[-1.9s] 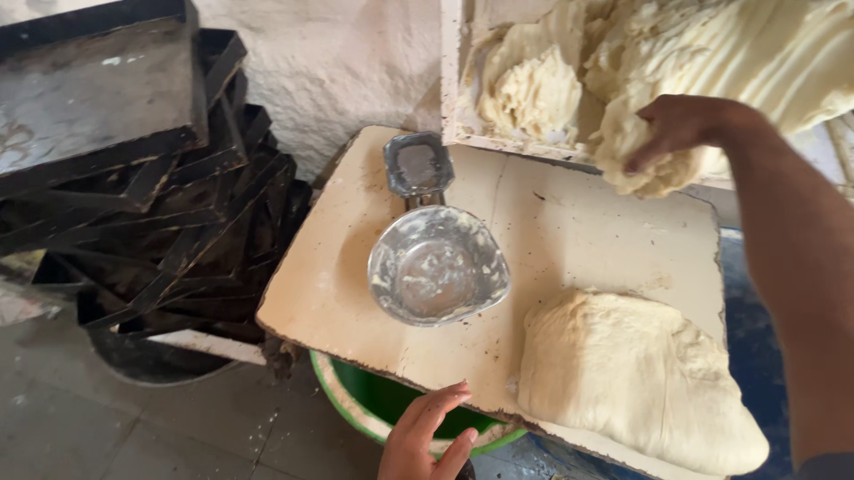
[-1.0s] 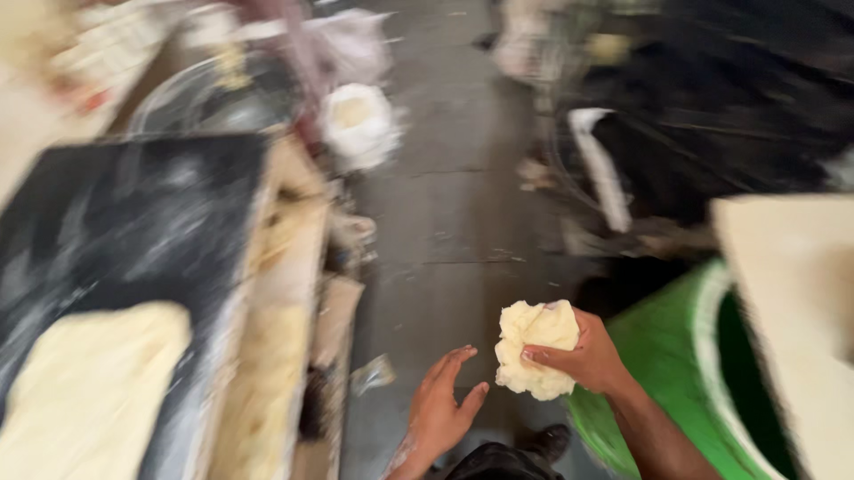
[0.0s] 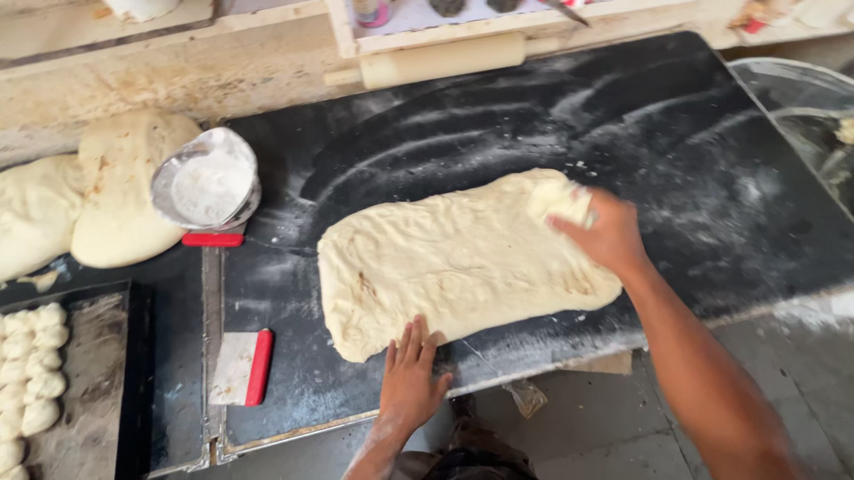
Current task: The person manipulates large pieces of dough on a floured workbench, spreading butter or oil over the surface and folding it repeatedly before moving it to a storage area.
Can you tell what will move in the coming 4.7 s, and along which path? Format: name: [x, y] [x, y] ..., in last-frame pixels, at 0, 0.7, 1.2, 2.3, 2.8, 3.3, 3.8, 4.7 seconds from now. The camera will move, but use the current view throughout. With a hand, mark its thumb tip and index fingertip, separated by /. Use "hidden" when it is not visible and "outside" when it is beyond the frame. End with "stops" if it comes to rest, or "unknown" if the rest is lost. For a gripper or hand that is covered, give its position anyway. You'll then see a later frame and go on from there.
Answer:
lump of pale butter: [560, 203] [389, 325] hidden hidden hidden hidden hidden hidden
left hand: [446, 377]/[433, 333] [332, 324]/[331, 305] [275, 313]/[302, 310] [235, 305]/[269, 302] [232, 283]/[253, 273] [222, 265]/[227, 249] [242, 263]/[244, 246] [291, 266]/[290, 247]
right hand: [550, 227]/[568, 206] [383, 338]/[390, 318] [284, 367]/[311, 345] [299, 242]/[321, 235] [286, 240]/[308, 231] [299, 261]/[305, 253] [388, 222]/[400, 213] [364, 292]/[379, 266]

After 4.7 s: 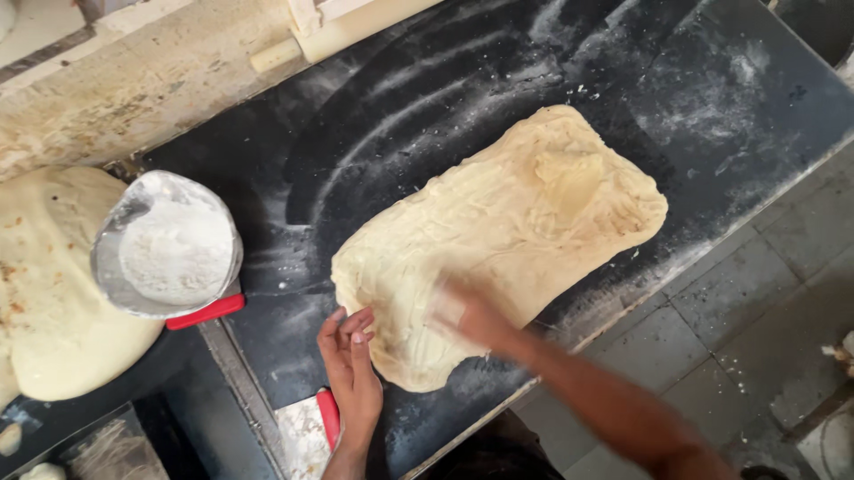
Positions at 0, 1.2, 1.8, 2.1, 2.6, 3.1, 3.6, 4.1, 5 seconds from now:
left hand: [359, 335]/[342, 310] [345, 358]/[334, 332] [375, 354]/[367, 328] [425, 314]/[418, 293] [417, 303]/[404, 283] [417, 340]/[407, 319] [427, 373]/[421, 350] [428, 390]/[419, 369] [456, 353]/[449, 327]
right hand: [433, 319]/[434, 282] [439, 317]/[451, 279] [507, 204]/[526, 205] [447, 243]/[461, 237] [421, 280]/[424, 270] [550, 215]/[555, 200] [569, 248]/[583, 249] [542, 311]/[552, 302] [525, 316]/[528, 299]

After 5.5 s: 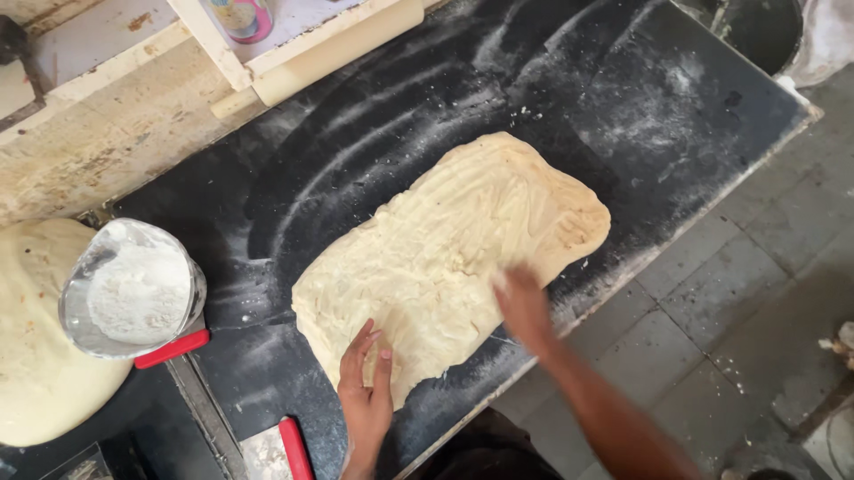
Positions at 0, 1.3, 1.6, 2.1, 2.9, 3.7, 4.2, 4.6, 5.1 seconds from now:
left hand: [385, 351]/[377, 331] [301, 392]/[291, 372] [291, 395]/[281, 374] [331, 351]/[326, 330] [365, 292]/[358, 274] [427, 265]/[416, 250] [558, 221]/[541, 212] [588, 214]/[568, 208] [607, 255]/[585, 251]
right hand: [488, 291]/[492, 273] [393, 307]/[410, 284] [392, 252]/[413, 230] [454, 224]/[476, 206] [428, 211]/[435, 193] [414, 249]/[415, 244] [592, 176]/[596, 170] [573, 190]/[558, 184] [578, 189]/[565, 187]

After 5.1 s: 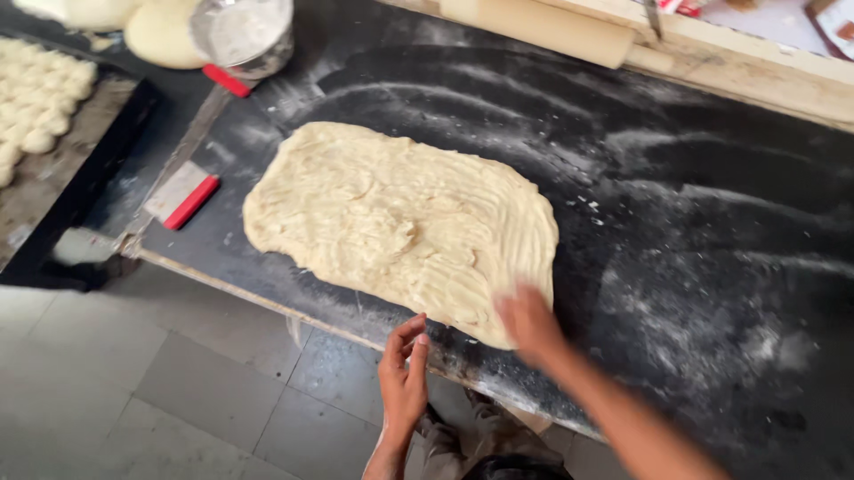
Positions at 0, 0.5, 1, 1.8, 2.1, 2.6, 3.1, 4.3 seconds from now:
left hand: [422, 337]/[421, 319] [400, 355]/[401, 338] [381, 368]/[379, 348] [368, 375]/[369, 357] [416, 340]/[407, 319] [437, 310]/[434, 292] [269, 268]/[275, 246] [71, 216]/[76, 195]
right hand: [498, 301]/[495, 290] [466, 323]/[477, 319] [457, 297]/[458, 289] [478, 329]/[484, 303] [443, 276]/[455, 251] [495, 237]/[506, 217] [439, 248]/[476, 246] [198, 237]/[232, 203]

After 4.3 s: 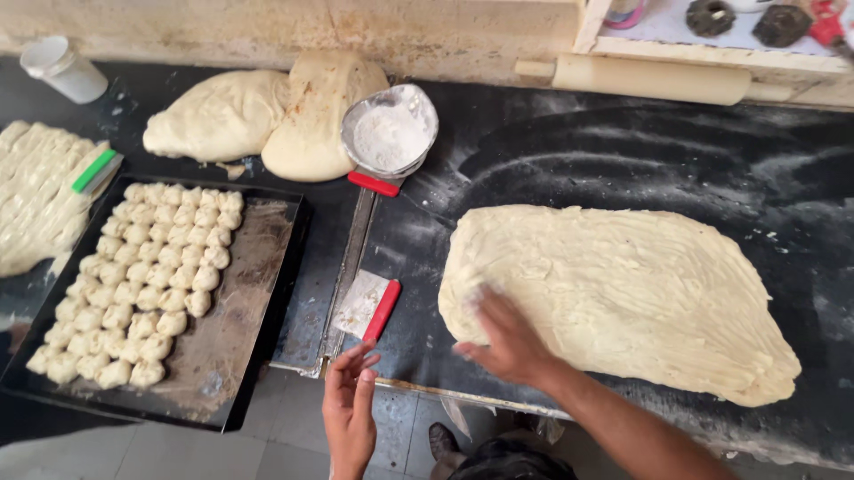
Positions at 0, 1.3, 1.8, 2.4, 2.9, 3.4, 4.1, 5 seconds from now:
flattened rectangular dough sheet: [614, 296] [614, 296] [614, 296] [614, 288] [526, 288] [532, 289] [561, 289] outside
left hand: [367, 371]/[359, 346] [576, 344]/[578, 324] [826, 411]/[849, 371] [792, 356]/[807, 338] [481, 337]/[445, 306] [486, 286]/[472, 292] [547, 326]/[529, 292] outside
right hand: [458, 356]/[466, 311] [636, 340]/[643, 321] [726, 247]/[749, 210] [718, 250]/[712, 230] [503, 209]/[499, 202] [482, 227]/[488, 184] [565, 255]/[536, 257] outside

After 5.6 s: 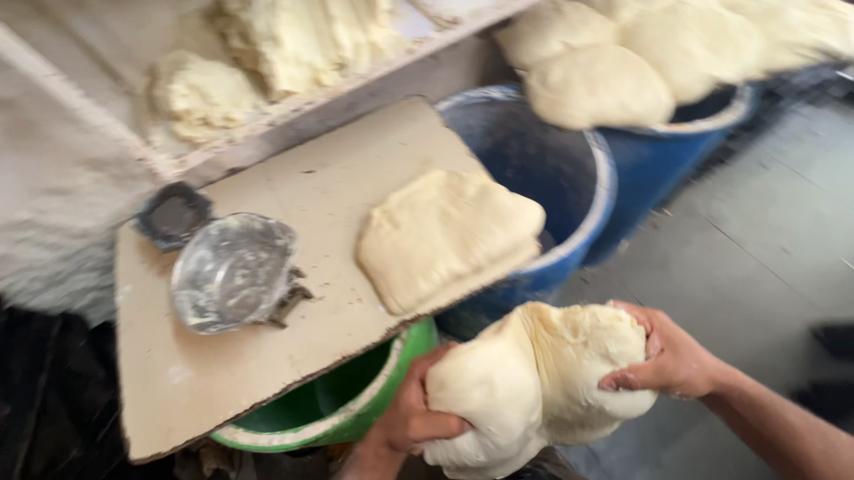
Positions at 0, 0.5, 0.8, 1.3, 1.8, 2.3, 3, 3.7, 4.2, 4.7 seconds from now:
flattened rectangular dough sheet: [536, 380] [399, 136] [386, 171] [358, 135] [380, 136] stops
rounded slab of risen dough: [598, 87] [598, 87] [598, 87] [598, 87] [598, 87] [598, 87] [598, 87] [609, 100] [577, 84] [590, 72]
left hand: [461, 428]/[479, 363] [329, 190]/[313, 148] [341, 210]/[323, 179] [309, 144]/[271, 123] [370, 180]/[356, 159] [379, 171]/[363, 154] [594, 163]/[582, 141] [576, 126]/[550, 131] [613, 99]/[557, 110] [607, 64]/[570, 62]
right hand: [603, 384]/[582, 332] [461, 125]/[461, 96] [431, 153]/[425, 133] [389, 117]/[388, 85] [384, 177]/[378, 153] [537, 190]/[543, 185] [665, 169]/[666, 160] [659, 124]/[668, 126] [626, 43]/[617, 50] [661, 119]/[647, 122]

